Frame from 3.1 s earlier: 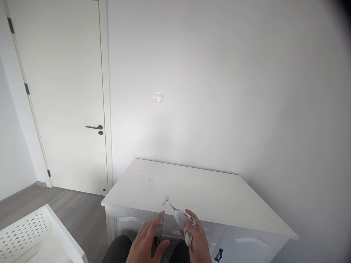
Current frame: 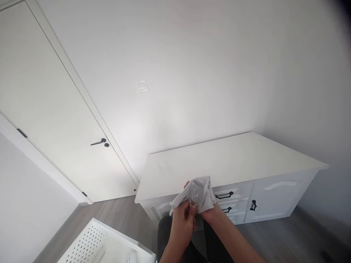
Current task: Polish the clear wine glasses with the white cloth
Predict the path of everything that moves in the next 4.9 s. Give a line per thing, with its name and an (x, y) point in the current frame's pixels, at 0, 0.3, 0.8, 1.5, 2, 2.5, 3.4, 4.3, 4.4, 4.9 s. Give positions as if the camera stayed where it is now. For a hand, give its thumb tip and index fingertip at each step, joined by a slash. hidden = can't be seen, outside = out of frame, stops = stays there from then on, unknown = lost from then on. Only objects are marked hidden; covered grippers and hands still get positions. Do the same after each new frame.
white cloth: (197, 194) (192, 192) (199, 199) (198, 194) (194, 204) (204, 198) (190, 196) (186, 210) (188, 216) (195, 216)
clear wine glass: (195, 196) (191, 194) (193, 195) (195, 197) (196, 200) (197, 202) (188, 188) (178, 186) (182, 188) (184, 188)
left hand: (197, 203)/(195, 215) (200, 205)/(200, 211) (190, 203)/(194, 216) (196, 204)/(197, 218) (194, 216)/(193, 226) (193, 211)/(193, 230) (192, 202)/(188, 209) (176, 175)/(178, 176) (183, 179)/(183, 179) (176, 176)/(182, 176)
right hand: (204, 174)/(191, 183) (198, 184)/(195, 180) (204, 182)/(187, 184) (192, 182)/(192, 190) (193, 205)/(189, 206) (199, 177)/(188, 180) (182, 188)/(181, 195) (192, 189)/(183, 204) (187, 200)/(181, 208) (186, 199)/(184, 210)

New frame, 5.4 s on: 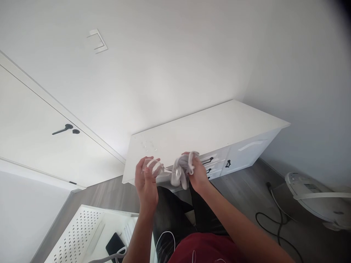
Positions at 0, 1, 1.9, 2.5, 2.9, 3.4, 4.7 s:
white cloth: (183, 169) (182, 204) (174, 173) (178, 168) (183, 179) (191, 164) (185, 179)
clear wine glass: (157, 169) (158, 182) (166, 174) (173, 174) (175, 177) (175, 175) (180, 179)
left hand: (146, 168)/(147, 159) (170, 188)/(166, 175) (163, 164)/(162, 161) (175, 171)/(169, 168) (183, 178)/(183, 174) (181, 179)/(179, 177) (178, 178)/(179, 195)
right hand: (190, 155)/(182, 158) (166, 180)/(171, 187) (169, 172)/(167, 164) (181, 168)/(176, 164) (178, 166)/(178, 161) (199, 154)/(194, 153) (186, 166)/(176, 167)

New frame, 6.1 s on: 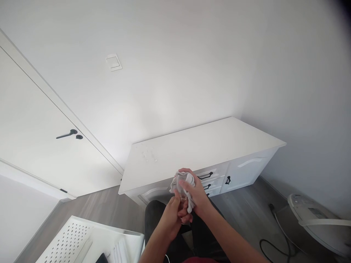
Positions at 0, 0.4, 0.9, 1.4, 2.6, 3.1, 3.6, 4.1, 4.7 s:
white cloth: (184, 186) (185, 183) (184, 187) (189, 195) hidden (176, 208) (186, 208) (192, 214) (185, 209)
clear wine glass: (182, 188) (180, 183) (180, 184) (188, 189) (170, 206) (166, 209) (183, 218) (174, 205) (177, 198)
left hand: (179, 189)/(185, 208) (182, 189)/(184, 206) (180, 190)/(183, 208) (190, 204)/(189, 205) (178, 204)/(169, 196) (175, 209)/(165, 199) (188, 218)/(179, 204) (179, 210)/(173, 199) (180, 201)/(178, 190)
right hand: (181, 181)/(180, 174) (176, 183)/(181, 171) (176, 192)/(178, 175) (184, 182)/(184, 180) unknown

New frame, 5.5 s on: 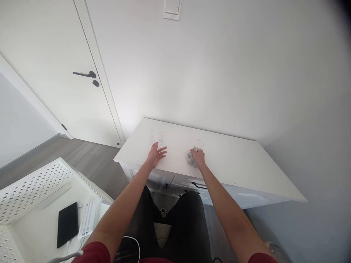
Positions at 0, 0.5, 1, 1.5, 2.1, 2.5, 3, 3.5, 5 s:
white cloth: (191, 158) (193, 161) (204, 197) (200, 199) (206, 221) (206, 226) (205, 213) (199, 216) (199, 215)
clear wine glass: (162, 138) (164, 137) (181, 162) (205, 191) (213, 212) (213, 213) (205, 212) (205, 211) (201, 217)
left hand: (157, 144)/(159, 143) (161, 139)/(165, 141) (178, 162)/(173, 156) (198, 189)/(190, 176) (203, 211)/(196, 196) (200, 208)/(196, 199) (193, 195)/(187, 202) (196, 206)/(192, 195) (193, 213)/(200, 204)
right hand: (192, 150)/(191, 154) (195, 152)/(196, 157) (209, 190)/(209, 189) (193, 209)/(200, 186) (206, 249)/(209, 204) (208, 233)/(209, 196) (216, 256)/(202, 221) (201, 216)/(204, 193) (205, 206)/(201, 189)

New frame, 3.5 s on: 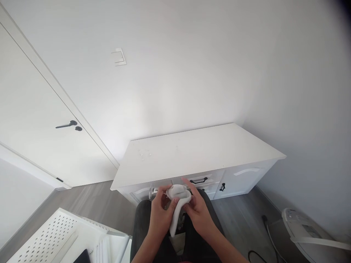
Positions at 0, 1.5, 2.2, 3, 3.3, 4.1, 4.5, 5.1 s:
white cloth: (179, 202) (182, 201) (174, 199) (191, 209) (196, 182) (177, 192) (181, 188) (173, 193)
clear wine glass: (172, 193) (169, 198) (169, 194) (183, 205) (180, 192) (178, 196) (179, 196) (175, 190)
left hand: (176, 196)/(174, 189) (174, 201)/(179, 192) (169, 190)/(174, 190) (181, 214)/(176, 228) (181, 204)/(179, 216) (181, 205)/(177, 219) (183, 206)/(178, 220) (175, 200)/(178, 221)
right hand: (181, 201)/(179, 182) (182, 192)/(181, 181) (178, 204)/(170, 194) (196, 204)/(186, 195) (200, 181)/(198, 172) (178, 191)/(181, 176) (175, 195)/(177, 184) (183, 186)/(172, 196)

